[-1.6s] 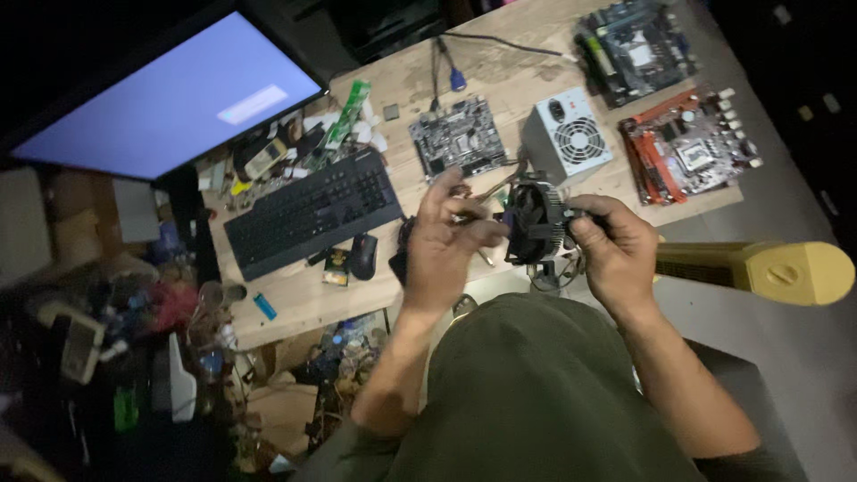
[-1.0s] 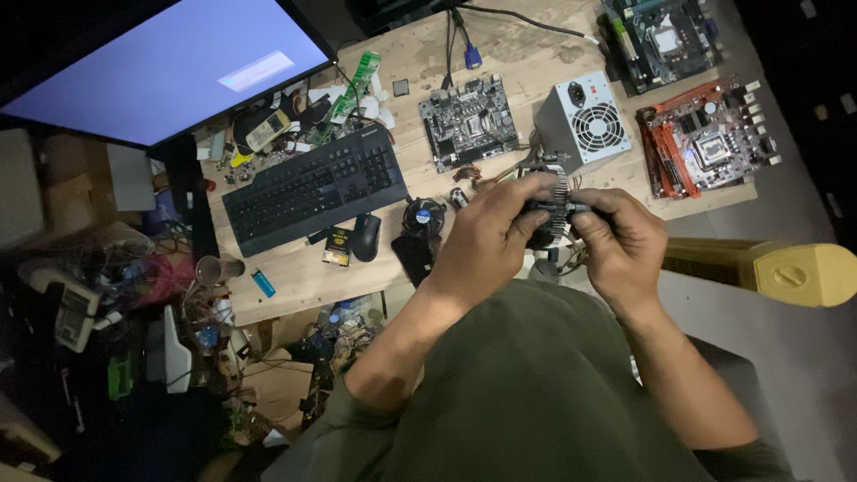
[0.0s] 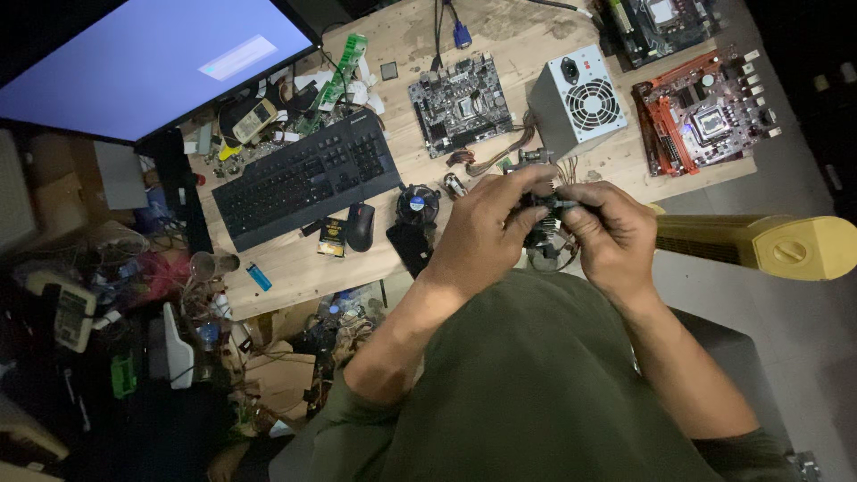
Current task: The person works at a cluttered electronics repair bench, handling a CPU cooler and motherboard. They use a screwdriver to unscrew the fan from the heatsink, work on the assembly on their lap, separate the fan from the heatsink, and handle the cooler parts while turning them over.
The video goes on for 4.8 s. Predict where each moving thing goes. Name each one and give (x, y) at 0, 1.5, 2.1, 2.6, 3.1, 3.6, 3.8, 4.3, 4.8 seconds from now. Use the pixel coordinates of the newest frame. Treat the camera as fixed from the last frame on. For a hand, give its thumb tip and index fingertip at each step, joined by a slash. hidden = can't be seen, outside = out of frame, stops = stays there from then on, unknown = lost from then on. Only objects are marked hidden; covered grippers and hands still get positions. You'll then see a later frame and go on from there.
black CPU cooler with round finned heatsink: (546, 212) (552, 203) (556, 200) (564, 200) (543, 287) (543, 304) (544, 309) (555, 311) (555, 341)
left hand: (545, 213)/(551, 168) (559, 221)/(568, 194) (545, 212)/(559, 182) (565, 204)/(567, 178) (535, 262)/(541, 254) (549, 284)/(543, 268) (541, 284)/(537, 270) (541, 294)/(532, 280) (544, 318)/(534, 310)
right hand: (565, 208)/(564, 194) (575, 210)/(579, 199) (582, 205)/(583, 189) (583, 199)/(588, 183) (570, 277)/(570, 269) (562, 294)/(563, 272) (560, 286)/(560, 272) (570, 294)/(572, 280) (565, 320)/(566, 306)

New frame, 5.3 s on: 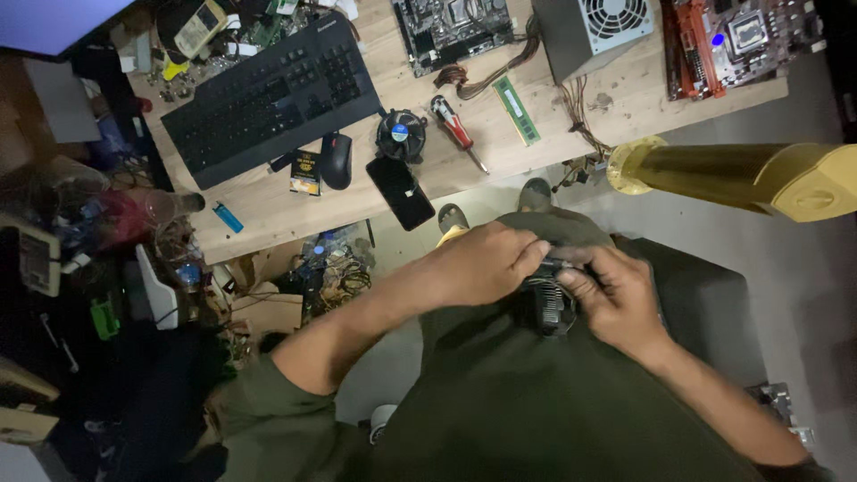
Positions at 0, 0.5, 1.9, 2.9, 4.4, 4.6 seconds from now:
black CPU cooler with round finned heatsink: (549, 293) (550, 272) (552, 185) (565, 190) hidden hidden
red and white handled screwdriver: (454, 126) (454, 126) (454, 126) (454, 126) (457, 162) (459, 183)
left hand: (543, 252)/(527, 260) (548, 245)/(544, 233) (537, 208)/(549, 186) (528, 208)/(519, 165) unknown
right hand: (562, 273)/(560, 256) (567, 255)/(572, 238) (572, 211)/(582, 198) (603, 195)/(612, 186) (490, 144)/(494, 135) (508, 206)/(504, 197)

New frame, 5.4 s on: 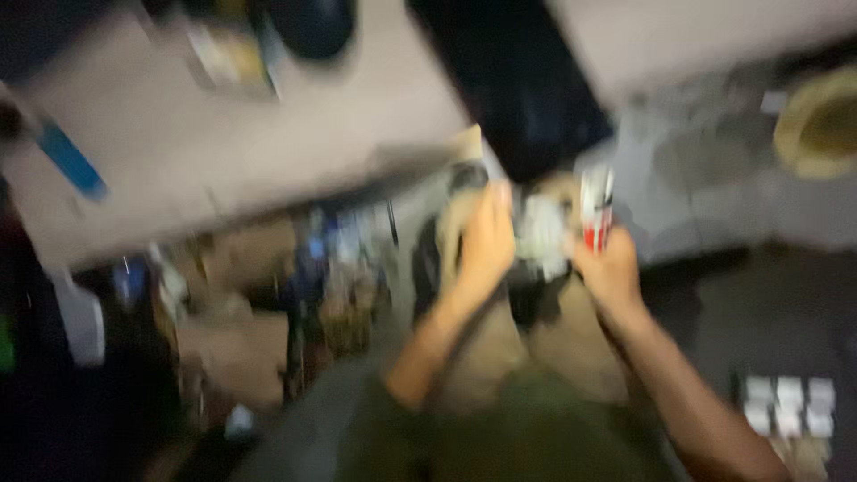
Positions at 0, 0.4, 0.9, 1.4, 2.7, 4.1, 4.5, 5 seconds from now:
CPU cooler fan with blue label: (540, 234) (520, 199) (542, 208) (540, 210) (542, 223) (544, 206) (542, 204) (538, 199)
red and white handled screwdriver: (596, 217) (574, 191) (587, 168) (618, 167) (621, 225) (639, 228) (634, 231) (619, 232)
left hand: (502, 194)/(506, 187) (507, 198)/(506, 170) (534, 183)/(534, 169) (533, 161)/(539, 160) (551, 163)/(537, 183) (551, 150)/(554, 146) (554, 151)/(559, 147) (542, 149)/(551, 150)
right hand: (567, 235)/(573, 227) (554, 202)/(560, 195) (561, 177)/(570, 157) (578, 184)/(581, 181) (582, 198)/(595, 196) (588, 188)/(611, 188) (588, 190)/(614, 188) (571, 189)/(585, 194)

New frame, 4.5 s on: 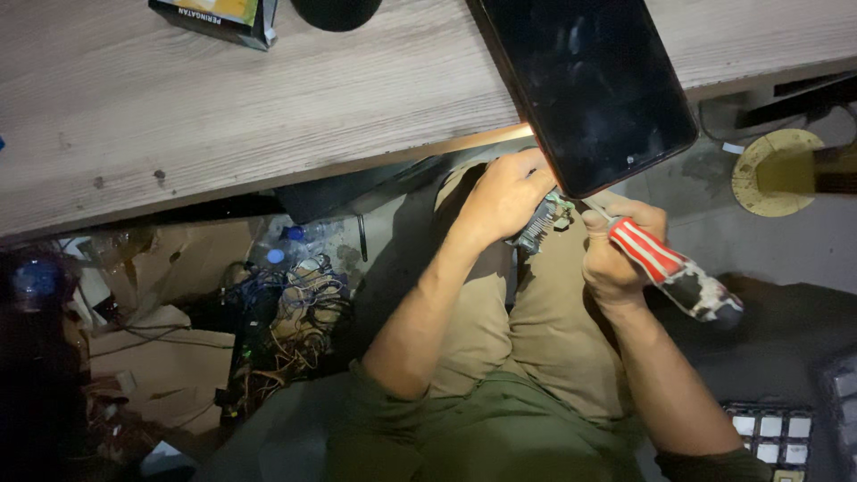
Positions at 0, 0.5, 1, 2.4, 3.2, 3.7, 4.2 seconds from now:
CPU cooler fan with blue label: (538, 222) (535, 217) (538, 223) (538, 220) (540, 218) (527, 209) (515, 241)
red and white handled screwdriver: (655, 257) (632, 256) (565, 263) (628, 257) (688, 141) (789, 189) hidden
left hand: (558, 167)/(560, 164) (547, 163)/(552, 166) (558, 163)/(558, 162) (552, 157)/(556, 149) (551, 159)/(556, 141) (521, 156)/(528, 148) (506, 195)/(517, 199)
right hand: (588, 211)/(614, 211) (567, 209)/(580, 216) (557, 222)/(566, 212) (569, 202)/(590, 204) (576, 171)/(589, 139) (670, 182)/(691, 149) outside

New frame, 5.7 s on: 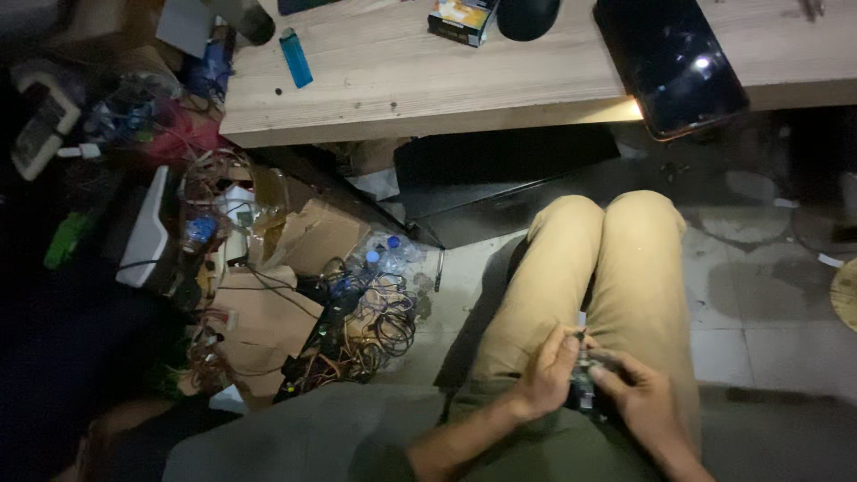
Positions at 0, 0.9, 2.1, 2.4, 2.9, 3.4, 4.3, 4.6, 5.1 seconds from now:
CPU cooler fan with blue label: (583, 375) (567, 353) (373, 49) stops
left hand: (566, 338)/(584, 342) (563, 312)/(573, 316) (305, 15)/(301, 33) (500, 154)/(500, 149) outside unknown
right hand: (595, 372)/(591, 358) (581, 360)/(582, 349) outside outside outside unknown

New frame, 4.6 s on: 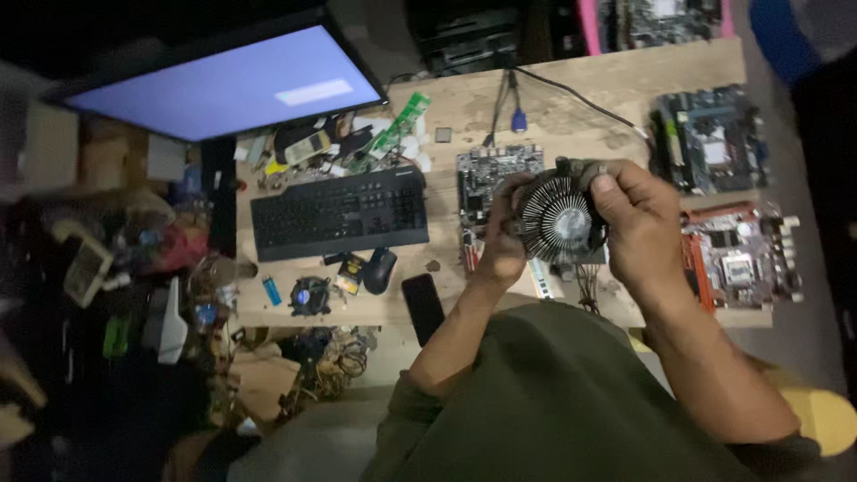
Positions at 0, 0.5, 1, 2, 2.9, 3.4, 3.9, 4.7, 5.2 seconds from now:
black CPU cooler with round finned heatsink: (562, 214) (553, 219) (564, 225) (537, 215) (569, 252) (572, 238) (564, 240) (555, 249) (560, 239)
left hand: (527, 244)/(527, 179) (501, 197)/(562, 172) (547, 218)/(588, 180) (542, 252)/(543, 170) (527, 227)/(566, 232) (557, 258)/(577, 193) (560, 277)/(565, 201) (565, 296)/(572, 220) (576, 298)/(576, 218)
right hand: (597, 177)/(583, 186) (609, 212)/(608, 191) (611, 220)/(609, 210) (635, 220)/(641, 208) (628, 203)/(618, 176) (599, 236)/(604, 216) (593, 247)/(596, 234) (583, 252)/(589, 245) (594, 263)/(598, 260)

